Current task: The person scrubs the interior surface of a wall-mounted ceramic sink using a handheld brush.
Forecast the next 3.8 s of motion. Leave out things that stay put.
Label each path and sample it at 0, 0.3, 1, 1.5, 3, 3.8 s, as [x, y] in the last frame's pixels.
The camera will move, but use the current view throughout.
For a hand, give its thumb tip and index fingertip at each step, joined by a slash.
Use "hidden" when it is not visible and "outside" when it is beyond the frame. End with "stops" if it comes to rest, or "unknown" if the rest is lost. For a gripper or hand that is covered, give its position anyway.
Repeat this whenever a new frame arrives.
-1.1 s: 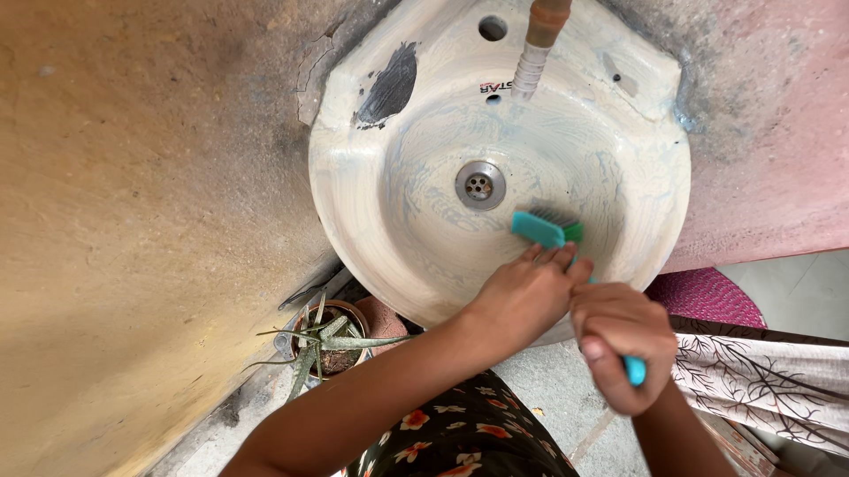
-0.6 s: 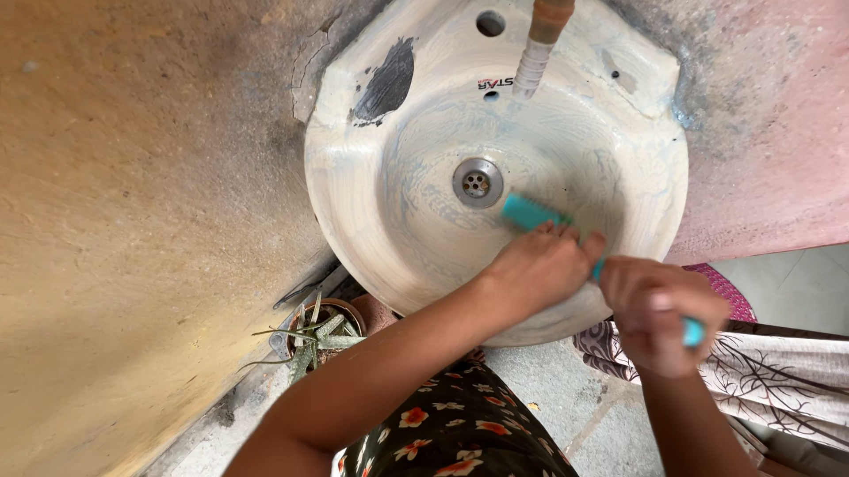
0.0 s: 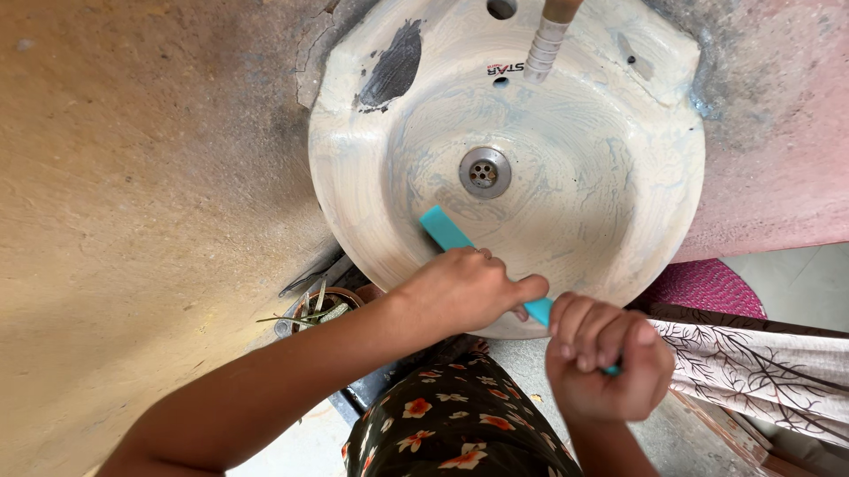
teal long-handled scrub brush: [524, 298] [621, 296] [593, 302] [557, 287] [452, 229] [445, 202]
left hand: [515, 289]/[518, 283] [622, 316]/[618, 283] [568, 293]/[567, 291] [693, 388]/[697, 341] [565, 267]/[548, 268] [563, 260]/[567, 243]
right hand: [643, 330]/[609, 370] [769, 300]/[733, 349] [638, 349]/[663, 326] [639, 336]/[662, 319] [419, 219]/[420, 189] [408, 177]/[419, 157]

